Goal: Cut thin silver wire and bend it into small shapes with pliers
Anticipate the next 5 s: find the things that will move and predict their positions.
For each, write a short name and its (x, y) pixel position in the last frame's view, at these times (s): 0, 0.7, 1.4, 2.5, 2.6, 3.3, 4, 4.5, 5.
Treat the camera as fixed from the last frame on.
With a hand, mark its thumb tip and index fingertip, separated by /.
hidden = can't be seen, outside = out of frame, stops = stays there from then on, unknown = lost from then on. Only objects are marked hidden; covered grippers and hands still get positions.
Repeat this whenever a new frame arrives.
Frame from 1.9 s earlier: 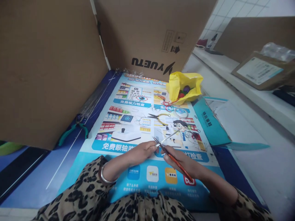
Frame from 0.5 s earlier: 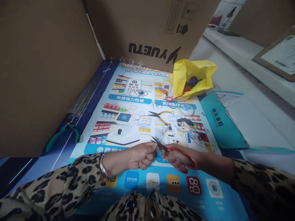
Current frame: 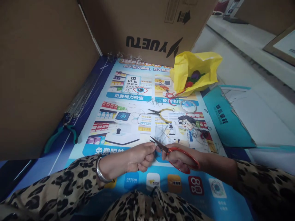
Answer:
red-handled scissors: (173, 152) (174, 155) (173, 156) (185, 152) (195, 150) (198, 162) (199, 163) (200, 156) (191, 149)
left hand: (158, 144)/(160, 153) (158, 145)/(160, 153) (159, 148)/(157, 154) (155, 144)/(155, 153) (145, 135)/(146, 143) (153, 121)/(153, 124) (169, 116)/(169, 118) (157, 127)/(154, 124) (160, 129)/(156, 128)
right hand: (168, 159)/(163, 159) (169, 163)/(168, 162) (164, 157)/(173, 164) (176, 155)/(178, 158) (188, 151)/(186, 146) (200, 166)/(194, 155) (203, 165)/(194, 156) (205, 160)/(197, 152) (195, 152)/(189, 146)

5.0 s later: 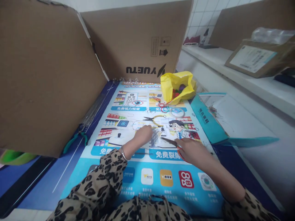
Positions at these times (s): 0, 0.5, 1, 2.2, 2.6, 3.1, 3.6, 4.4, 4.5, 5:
red-handled scissors: (179, 146) (169, 145) (175, 146) (166, 138) stops
bundle of short silver wires: (154, 136) (153, 137) (154, 136) (152, 129) (144, 126) (132, 132) (135, 133) (135, 135) (135, 135) (136, 132)
left hand: (152, 132)/(150, 131) (152, 131)/(150, 132) (151, 131)/(150, 132) (147, 134)/(151, 132) (146, 129)/(148, 130) (135, 132)/(138, 133) (137, 134)/(140, 135) (138, 135)/(142, 136) (138, 135)/(142, 137) (137, 132)/(140, 134)
right hand: (181, 148)/(178, 144) (171, 145)/(167, 141) (177, 145)/(173, 142) (168, 142)/(164, 134) stops

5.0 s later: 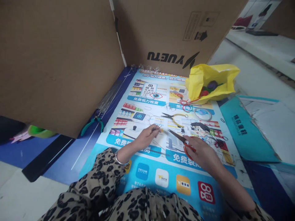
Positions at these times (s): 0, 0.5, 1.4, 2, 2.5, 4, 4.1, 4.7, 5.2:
red-handled scissors: (186, 142) (194, 145) stops
bundle of short silver wires: (155, 129) (150, 123) (137, 116) (144, 122) (150, 124) (151, 131) (150, 131) (152, 132) (153, 132)
left hand: (158, 130)/(160, 132) (153, 125)/(155, 128) (139, 117)/(143, 119) (149, 124)/(150, 128) (154, 129)/(155, 132) (154, 136)/(158, 130) (154, 136)/(158, 129) (156, 133)/(156, 138) (155, 132)/(154, 139)
right hand: (188, 146)/(185, 136) (175, 149)/(173, 148) (149, 141)/(150, 140) (156, 130)/(157, 130) (155, 126)/(154, 125) (151, 132)/(151, 133) (152, 131)/(152, 132) (153, 128)/(158, 133) (153, 128)/(158, 132)

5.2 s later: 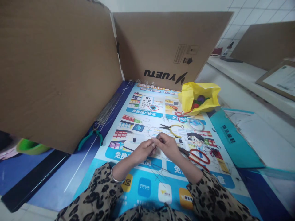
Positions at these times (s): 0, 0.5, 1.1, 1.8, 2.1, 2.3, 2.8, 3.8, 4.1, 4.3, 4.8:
red-handled scissors: (193, 155) (193, 155) (193, 157) (193, 156) (187, 152) (186, 152) (190, 155) (240, 164) (257, 169) (268, 164) (265, 166)
bundle of short silver wires: (153, 143) (152, 142) (155, 144) (156, 139) (160, 139) (158, 141) (167, 138) (214, 144) (226, 144) (245, 140) (256, 138)
left hand: (156, 143)/(154, 151) (154, 146)/(157, 137) (156, 145)/(158, 146) (157, 142)/(159, 144) (162, 143)/(164, 143) (161, 142)/(162, 146) (168, 142)/(169, 146) (218, 149)/(217, 150) (229, 149)/(231, 150) (239, 146)/(246, 149) (250, 146)/(254, 145)
right hand: (154, 139)/(158, 144) (152, 142)/(152, 144) (195, 157)/(192, 155) (191, 157)/(187, 145) (181, 152)/(179, 143) (180, 153)/(178, 143) (181, 155)/(180, 147) (223, 159)/(214, 151) (234, 158)/(224, 153) (242, 152)/(238, 151) (245, 154)/(240, 157)

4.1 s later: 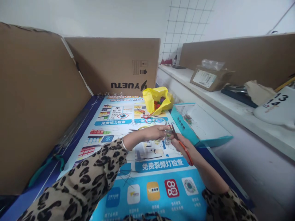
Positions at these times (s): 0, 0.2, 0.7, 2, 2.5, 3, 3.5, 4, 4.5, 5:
red-handled scissors: (181, 144) (188, 138) (191, 140) (151, 148) (146, 145) (138, 142) stops
bundle of short silver wires: (168, 132) (178, 125) (186, 122) hidden hidden hidden hidden hidden hidden hidden
coil of thin silver wire: hidden hidden hidden (116, 136) (116, 136) (116, 136) (116, 137) (120, 137) (122, 128) (121, 133)
left hand: (169, 135)/(173, 135) (176, 131)/(181, 132) (185, 129)/(185, 127) (113, 153)/(118, 151) (117, 151)/(123, 149) (121, 152)/(125, 151) (111, 145)/(114, 142) (116, 141)/(117, 141) (120, 123)/(121, 125) (118, 124)/(121, 125)
right hand: (173, 141)/(171, 139) (179, 134)/(179, 135) (184, 135)/(184, 139) (159, 151)/(153, 146) (143, 151)/(141, 149) (128, 150)/(129, 152) (133, 147)/(132, 150) (131, 139)/(128, 141) (129, 122)/(130, 124) (127, 124)/(126, 124)

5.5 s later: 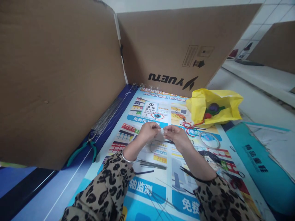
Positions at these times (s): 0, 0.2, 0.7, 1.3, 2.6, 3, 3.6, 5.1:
yellow-handled pliers: (171, 142) (171, 142) (171, 142) (171, 142) (178, 142) (181, 141) (179, 143) (180, 144)
left hand: (161, 130)/(161, 130) (162, 129)/(161, 129) (163, 129)/(161, 129) (165, 128)/(163, 130) (159, 122)/(160, 125) (160, 123)/(160, 126) (163, 128)/(163, 130) (166, 127)/(165, 131)
right hand: (164, 131)/(165, 130) (164, 130)/(165, 129) (164, 130)/(165, 129) (163, 131)/(164, 129) (180, 149)/(179, 145) (177, 142)/(178, 135) (179, 145)/(176, 137) (177, 145)/(177, 139)

